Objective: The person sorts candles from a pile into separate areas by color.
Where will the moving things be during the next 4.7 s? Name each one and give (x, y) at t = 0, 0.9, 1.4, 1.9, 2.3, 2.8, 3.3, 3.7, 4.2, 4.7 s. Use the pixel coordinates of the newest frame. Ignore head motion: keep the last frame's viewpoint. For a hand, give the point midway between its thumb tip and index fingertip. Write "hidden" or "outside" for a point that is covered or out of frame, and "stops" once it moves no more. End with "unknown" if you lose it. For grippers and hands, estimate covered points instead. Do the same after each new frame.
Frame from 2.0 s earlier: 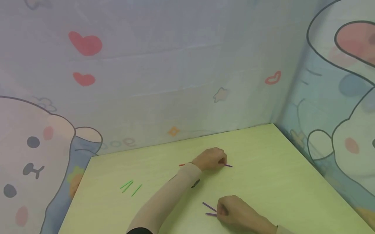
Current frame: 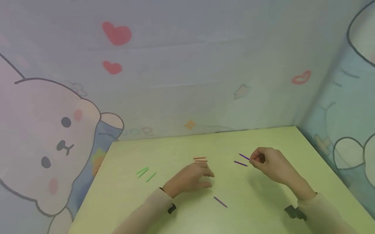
purple candle: (245, 157) (250, 147) (250, 152) stops
left hand: (209, 178) (219, 202) (219, 202) (216, 201) stops
right hand: (245, 160) (249, 150) (249, 153) stops

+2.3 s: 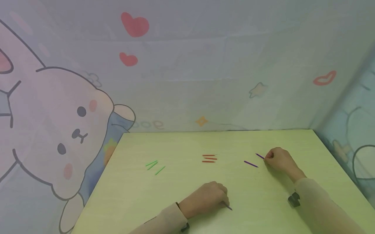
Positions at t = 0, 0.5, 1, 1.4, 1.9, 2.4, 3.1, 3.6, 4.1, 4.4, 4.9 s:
purple candle: (227, 205) (227, 206) (227, 206) (226, 206) (227, 206) (227, 206) (232, 203) (237, 179) (250, 172) (255, 165) (257, 163)
left hand: (223, 200) (223, 200) (223, 200) (223, 201) (223, 201) (223, 201) (227, 197) (231, 175) (245, 168) (251, 163) (253, 160)
right hand: (260, 157) (261, 157) (261, 157) (261, 157) (261, 157) (262, 156) (266, 161) (264, 170) (267, 181) (267, 190) (264, 194)

